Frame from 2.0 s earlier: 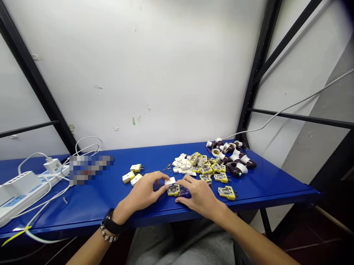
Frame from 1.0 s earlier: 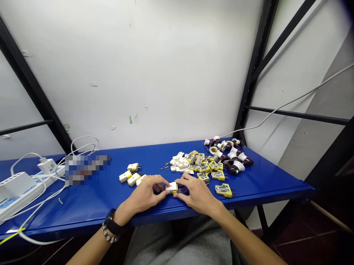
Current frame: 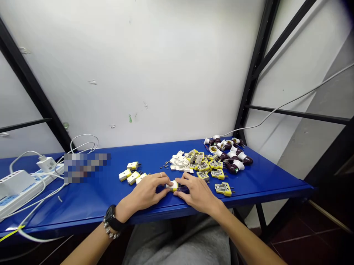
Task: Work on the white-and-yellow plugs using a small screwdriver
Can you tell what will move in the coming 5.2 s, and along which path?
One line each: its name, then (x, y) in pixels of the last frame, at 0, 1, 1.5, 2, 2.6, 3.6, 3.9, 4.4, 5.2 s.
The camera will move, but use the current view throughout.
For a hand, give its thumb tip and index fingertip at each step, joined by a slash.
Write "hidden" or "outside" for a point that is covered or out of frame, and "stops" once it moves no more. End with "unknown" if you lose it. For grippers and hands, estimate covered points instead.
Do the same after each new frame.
small screwdriver: (183, 188) (185, 183) (188, 171) (193, 168) (194, 172) (197, 172) (197, 172) (198, 171) (184, 169)
small screw: hidden hidden hidden (165, 166) (175, 166) (177, 168) (177, 169) (176, 169) hidden
left hand: (169, 188)/(172, 187) (159, 167)/(160, 169) (161, 168)/(162, 171) (161, 165)/(164, 167) (177, 165)/(177, 167) (177, 167)/(178, 169) (178, 167)/(178, 169) (177, 167)/(177, 169) (178, 183)/(180, 181)
right hand: (175, 192)/(173, 183) (181, 183)/(175, 179) (187, 179)/(180, 170) (194, 177)/(189, 165) (204, 171)/(198, 170) (206, 170)/(199, 170) (206, 170)/(200, 170) (207, 169)/(200, 170) (182, 158)/(183, 165)

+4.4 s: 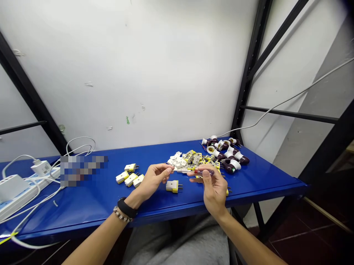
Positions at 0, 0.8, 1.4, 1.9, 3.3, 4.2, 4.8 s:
small screwdriver: (195, 172) (182, 170) (174, 168) (172, 168) stops
left hand: (174, 168)/(175, 169) (176, 183)/(178, 182) (174, 177)/(175, 183) (171, 178)/(173, 184) (170, 179)/(172, 183) (167, 180)/(174, 184) (170, 180)/(174, 182)
right hand: (204, 169)/(197, 170) (180, 159)/(181, 166) (167, 160)/(171, 167) (167, 164)/(169, 165) (166, 165)/(165, 163) (167, 165)/(167, 163) (168, 163)/(169, 163)

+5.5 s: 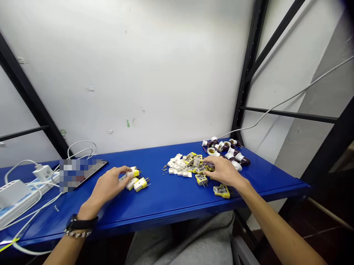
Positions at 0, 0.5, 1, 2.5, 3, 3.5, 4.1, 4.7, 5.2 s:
small screwdriver: (209, 166) (212, 162) (186, 190) (184, 191) (187, 180) (197, 170) (193, 171) (191, 172) (183, 172)
yellow plug body: (209, 168) (210, 165) (176, 191) (173, 191) stops
white plug cover: hidden hidden (168, 166) (172, 188) stops
small screw: hidden hidden hidden hidden hidden (168, 170) (173, 176) (172, 175) (175, 182)
left hand: (132, 174)/(131, 171) (169, 177)/(172, 170) (167, 170)/(170, 169) (171, 192)/(174, 185) (164, 173)/(165, 175) (167, 170)/(167, 175) (173, 173)/(171, 180) (172, 174)/(170, 177) (173, 187)/(175, 184)
right hand: (207, 170)/(203, 162) (206, 166)/(203, 159) (178, 196)/(176, 186) (173, 200)/(174, 182) (184, 181)/(182, 178) (206, 166)/(202, 168) (203, 167)/(200, 168) (200, 167)/(197, 169) (184, 163)/(184, 166)

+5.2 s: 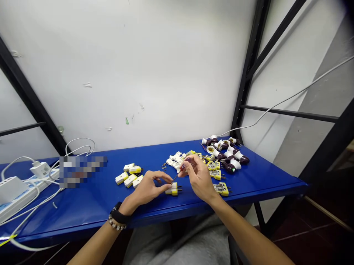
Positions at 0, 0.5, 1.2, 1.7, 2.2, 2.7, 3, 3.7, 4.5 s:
small screwdriver: (182, 170) (173, 172) (171, 168) (170, 169) (169, 170) (170, 170) (173, 170) (231, 186) (191, 191)
yellow plug body: (172, 190) (172, 190) (171, 190) (172, 190) (172, 191) (172, 190) (172, 190) (129, 172) (130, 171)
white plug cover: (171, 188) (171, 187) (170, 187) (170, 188) (171, 188) (171, 188) (171, 188) (128, 170) (129, 169)
yellow plug body: (221, 189) (221, 189) (221, 189) (221, 189) (221, 189) (221, 189) (221, 189) (220, 189) (182, 193)
left hand: (172, 184)/(173, 182) (172, 184)/(174, 184) (172, 181)/(171, 185) (171, 182)/(173, 187) (169, 182)/(173, 188) (169, 182)/(173, 187) (173, 187)/(176, 182) (131, 170)/(131, 167) (173, 179)/(178, 175)
right hand: (183, 161)/(183, 164) (170, 163)/(172, 167) (163, 168)/(168, 165) (165, 167)/(165, 163) (165, 167)/(164, 164) (164, 168)/(164, 167) (173, 164)/(173, 162) (220, 193)/(220, 182) (181, 199)/(184, 188)

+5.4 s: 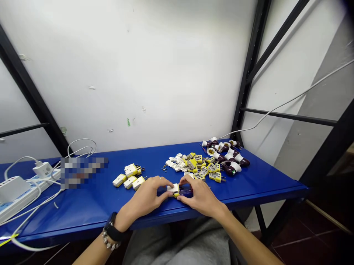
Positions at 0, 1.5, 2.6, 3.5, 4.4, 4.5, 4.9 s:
left hand: (171, 190)/(174, 187) (166, 170)/(170, 168) (167, 163)/(169, 163) (172, 165)/(179, 159) (174, 161)/(175, 159) (174, 159)/(176, 158) (172, 160)/(175, 161)

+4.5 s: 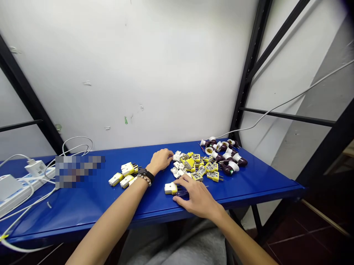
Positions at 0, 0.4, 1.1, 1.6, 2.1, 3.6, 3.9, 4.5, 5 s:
small screwdriver: (182, 192) (182, 192) (201, 168) (197, 173) (197, 174) (173, 171) (172, 173) stops
small screw: hidden hidden (173, 164) (180, 179) (179, 180) hidden hidden hidden hidden
left hand: (172, 158)/(173, 156) (170, 159)/(173, 160) (172, 166)/(173, 166) (180, 181)/(177, 179) (179, 182)/(176, 179) (171, 181)/(174, 184) (169, 181)/(172, 187) (168, 182)/(174, 185) (168, 182)/(173, 185)
right hand: (175, 198)/(173, 185) (175, 198)/(173, 185) (201, 168)/(197, 168) (212, 164)/(205, 168) (209, 165)/(203, 169) (164, 166)/(169, 167) (166, 165)/(165, 164) (165, 165)/(166, 165) (165, 166)/(164, 168)

